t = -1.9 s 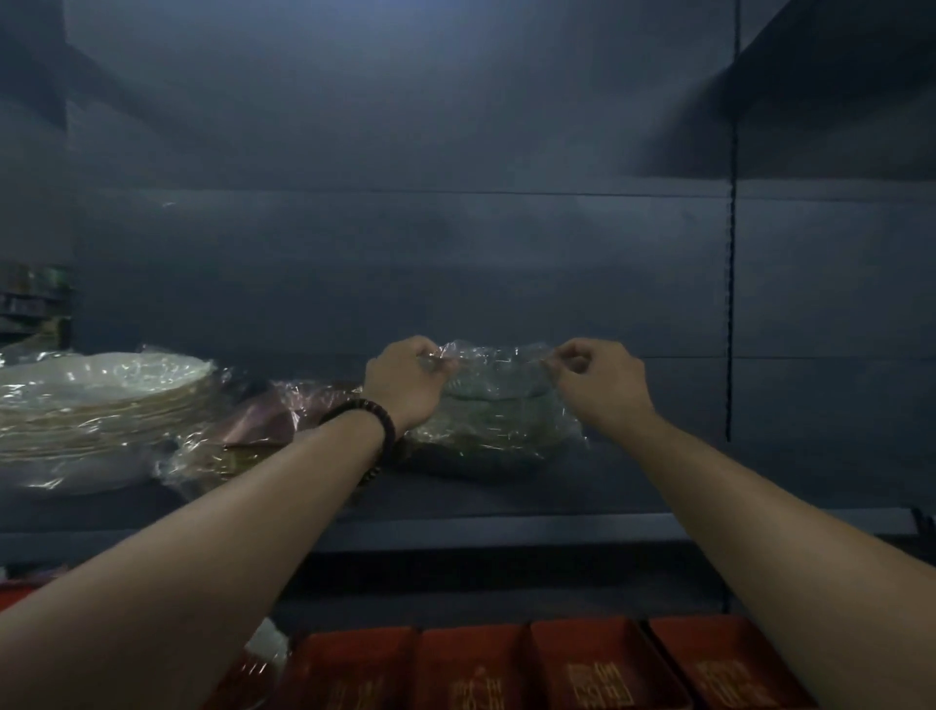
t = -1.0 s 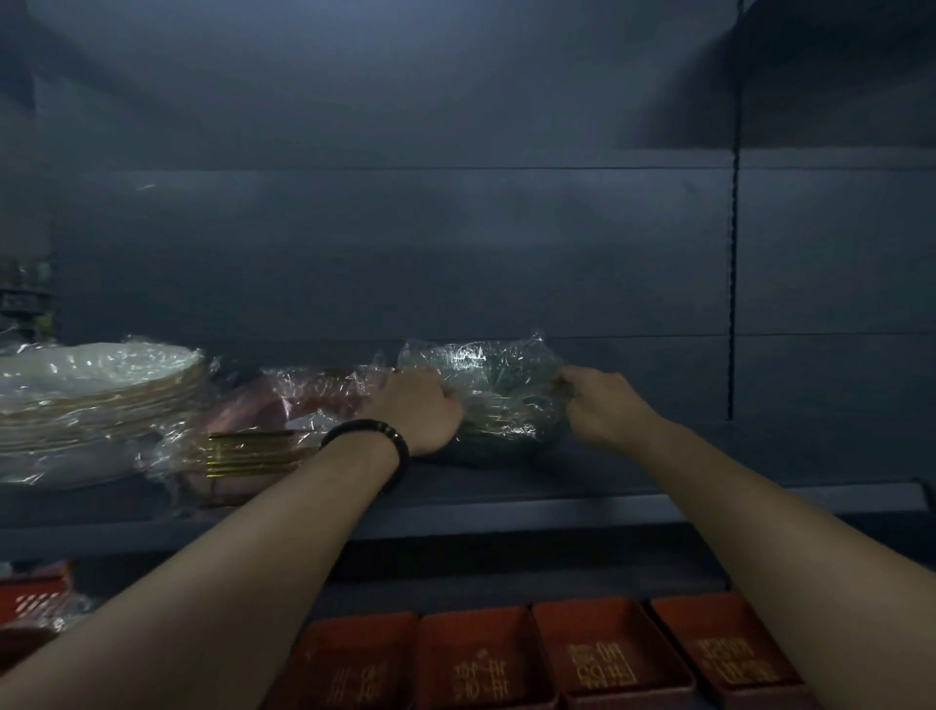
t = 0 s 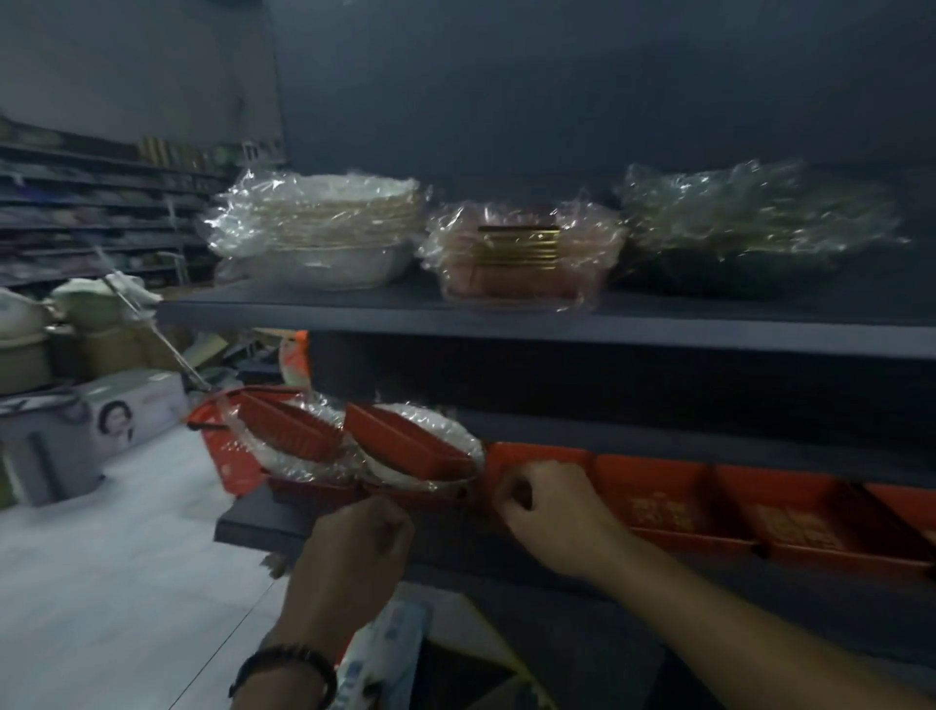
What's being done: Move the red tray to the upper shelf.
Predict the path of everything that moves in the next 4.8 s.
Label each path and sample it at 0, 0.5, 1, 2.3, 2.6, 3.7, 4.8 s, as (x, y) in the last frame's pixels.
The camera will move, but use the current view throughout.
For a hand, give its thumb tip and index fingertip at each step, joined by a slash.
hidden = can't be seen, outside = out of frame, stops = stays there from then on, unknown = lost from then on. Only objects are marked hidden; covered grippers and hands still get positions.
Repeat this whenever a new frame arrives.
red square tray with gold 年年有余 lettering: (409, 444) (392, 438) (412, 434) (752, 519) (892, 516) outside outside
left hand: (404, 526)/(407, 536) (398, 518)/(396, 531) (402, 497)/(399, 499) (696, 569)/(707, 556) (844, 550)/(846, 541) outside (622, 588)/(615, 573)
right hand: (500, 497)/(500, 507) (419, 464)/(424, 452) (442, 478)/(441, 479) (870, 604)/(865, 580) outside outside (720, 613)/(702, 557)

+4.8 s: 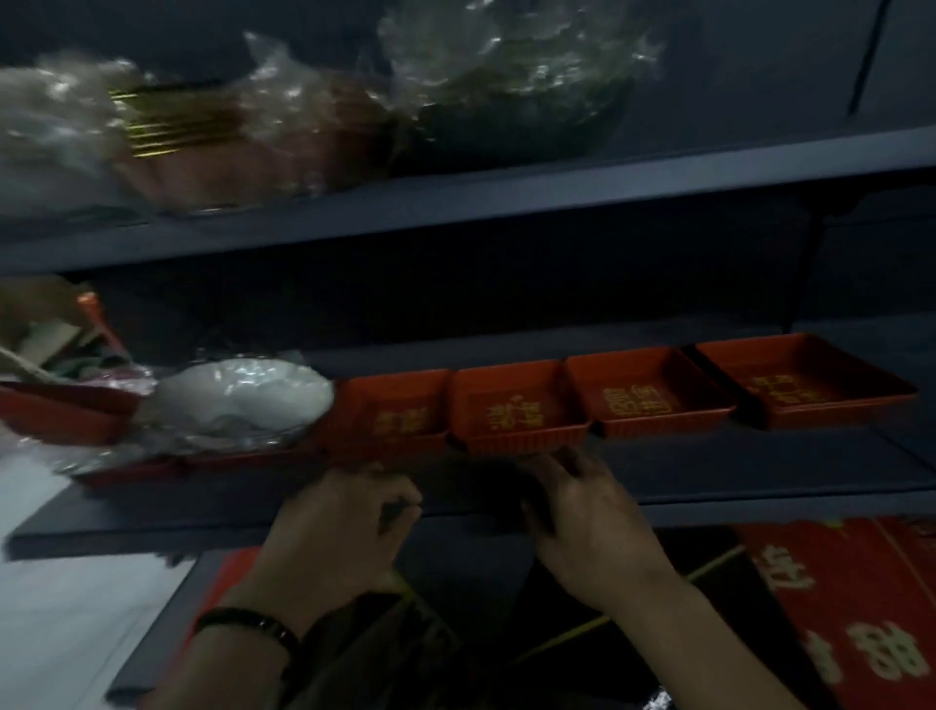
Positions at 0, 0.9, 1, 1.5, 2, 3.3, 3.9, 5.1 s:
red square tray with gold 年年有余 lettering: (66, 413) (66, 413) (61, 418) (75, 415) outside (452, 409) (669, 379) (795, 365)
left hand: (422, 506)/(425, 491) (39, 492)/(49, 470) (21, 496)/(28, 479) outside outside (383, 503)/(370, 498) (630, 435)/(624, 420) (791, 381)/(779, 372)
right hand: (526, 505)/(512, 454) (92, 460)/(97, 447) (80, 445)/(93, 431) (75, 430)/(83, 427) outside (550, 464)/(541, 458) (785, 468)/(807, 393) (851, 471)/(883, 418)

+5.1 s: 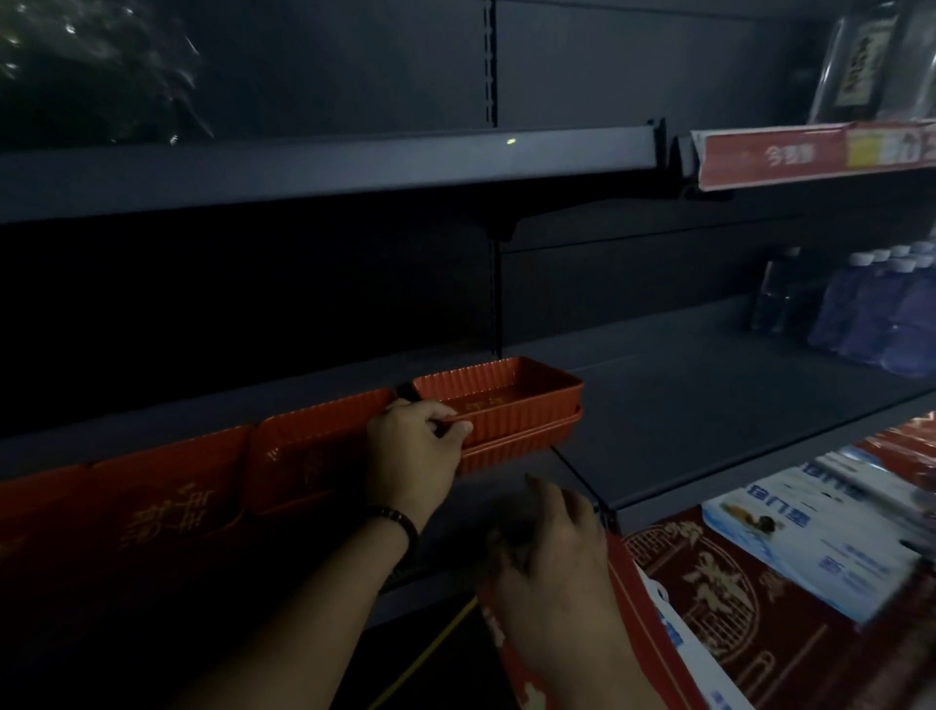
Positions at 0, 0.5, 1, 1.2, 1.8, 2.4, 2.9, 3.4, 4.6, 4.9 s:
left hand: (465, 423)/(455, 414) (465, 433)/(455, 439) (404, 480)/(405, 474) (293, 543)/(290, 536) outside outside outside outside unknown
right hand: (494, 533)/(526, 459) (456, 536)/(489, 462) (429, 545)/(456, 479) (369, 571)/(396, 496) outside outside outside outside unknown

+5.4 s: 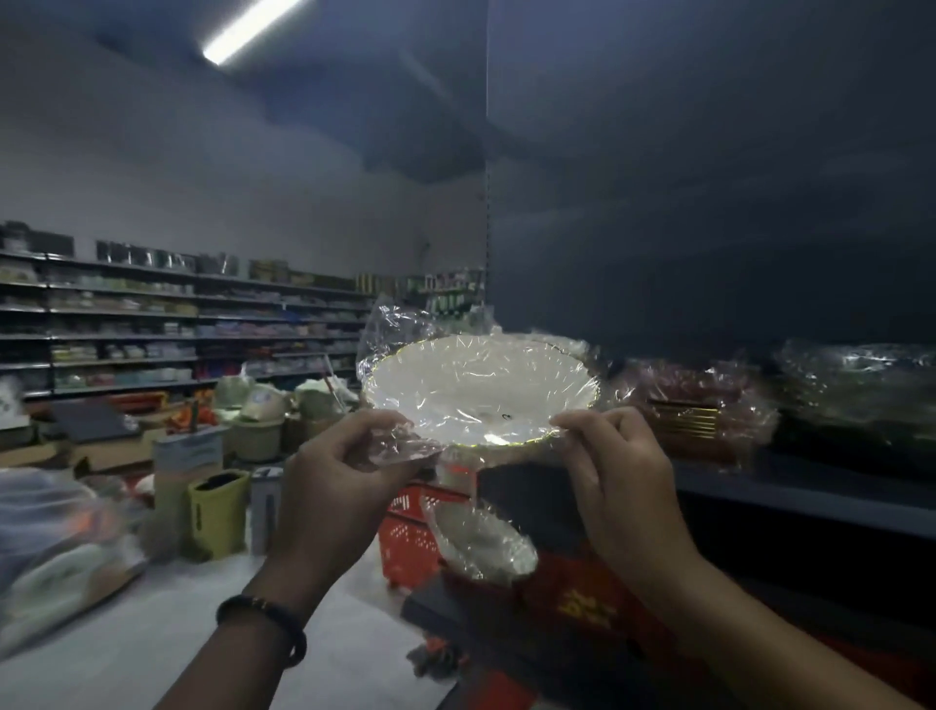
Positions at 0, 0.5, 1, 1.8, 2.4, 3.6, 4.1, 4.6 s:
white plastic-wrapped bowl: (481, 392) (516, 316) (514, 333) (520, 349) (520, 357) stops
left hand: (437, 459)/(412, 432) (482, 328)/(465, 325) (484, 328)/(475, 327) (486, 367)/(475, 352) (483, 419)/(479, 412) (476, 605)/(477, 605) (472, 601)/(473, 600) (462, 592)/(457, 576)
right hand: (564, 441)/(554, 426) (562, 324)/(560, 329) (548, 328)/(548, 332) (555, 366)/(558, 374) (528, 391)/(525, 394) (482, 570)/(490, 557) (495, 554)/(493, 559) (520, 542)/(518, 541)

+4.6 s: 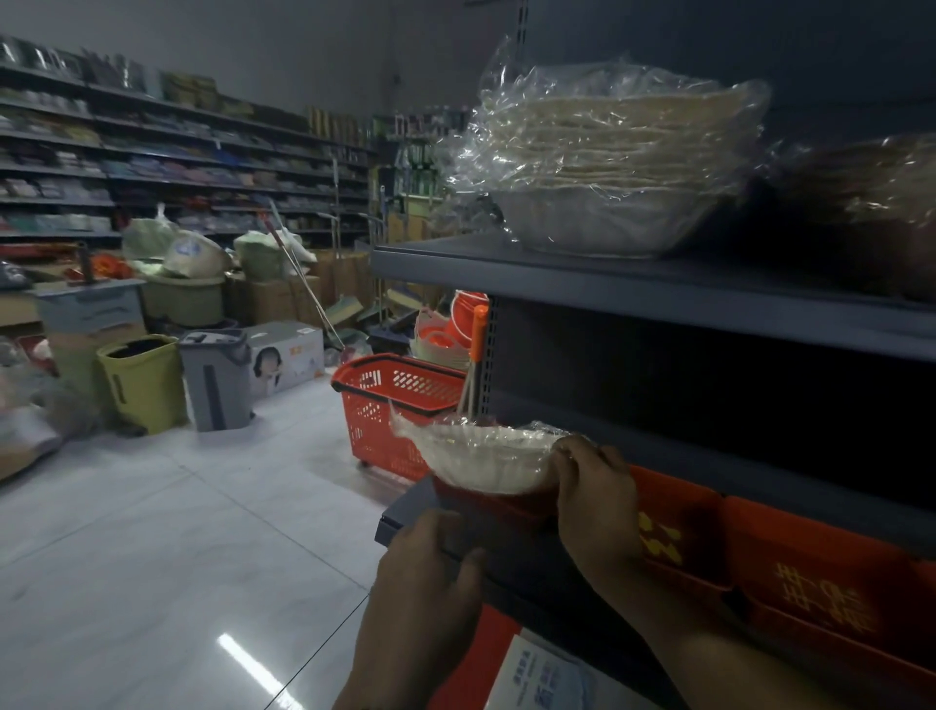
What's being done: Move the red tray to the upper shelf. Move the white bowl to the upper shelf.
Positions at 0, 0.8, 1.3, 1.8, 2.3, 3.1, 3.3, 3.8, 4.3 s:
white plastic-wrapped bowl: (490, 455) (501, 475) (547, 350) hidden outside (615, 68) (614, 75) (639, 58) (639, 58)
left hand: (483, 543)/(472, 515) (422, 543)/(397, 499) (338, 539)/(259, 451) unknown
right hand: (567, 453)/(559, 450) (636, 527)/(619, 506) (872, 509)/(843, 447) unknown

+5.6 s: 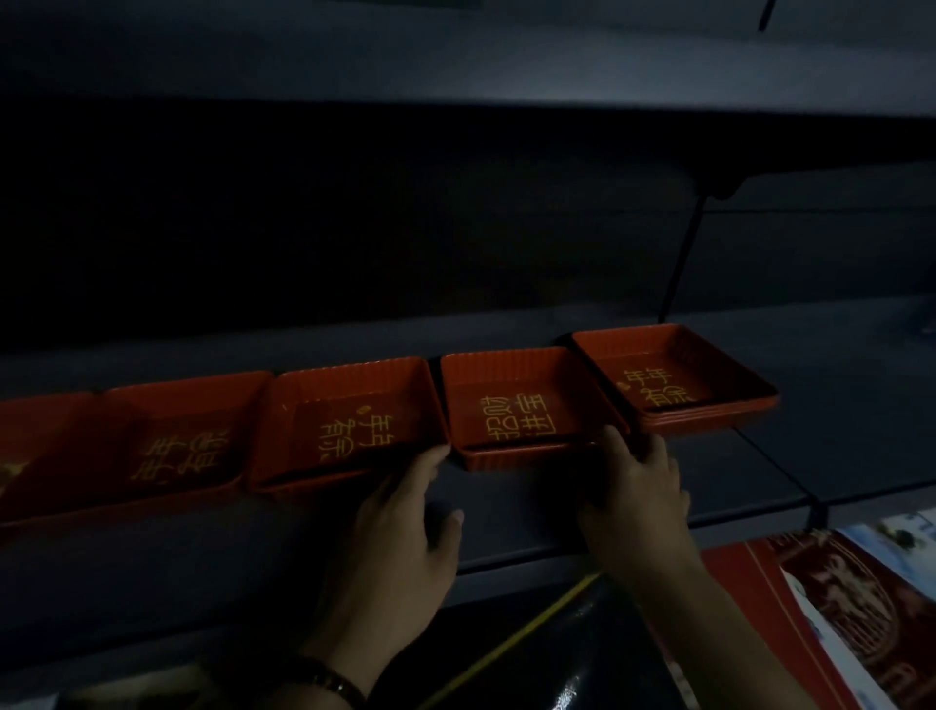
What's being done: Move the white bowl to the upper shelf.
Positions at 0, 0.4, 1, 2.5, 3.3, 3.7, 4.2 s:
red square tray with gold 招财进宝 lettering: (526, 405) (544, 464) (552, 546) (709, 359) (675, 423) (622, 443) (601, 438)
red square tray with gold lettering: (699, 425) (699, 425) (699, 425) (699, 425) (671, 479) (630, 509) (630, 509)
left hand: (462, 502)/(452, 431) (492, 540)/(503, 505) (554, 668)/(543, 592) (657, 396)/(656, 389) (607, 479)/(593, 479) (502, 529)/(505, 457) (358, 518)/(326, 449)
right hand: (580, 499)/(600, 426) (598, 558)/(588, 540) (630, 631)/(616, 596) (731, 492)/(743, 438) (652, 518)/(659, 445) (584, 562)/(626, 450) (510, 567)/(511, 492)

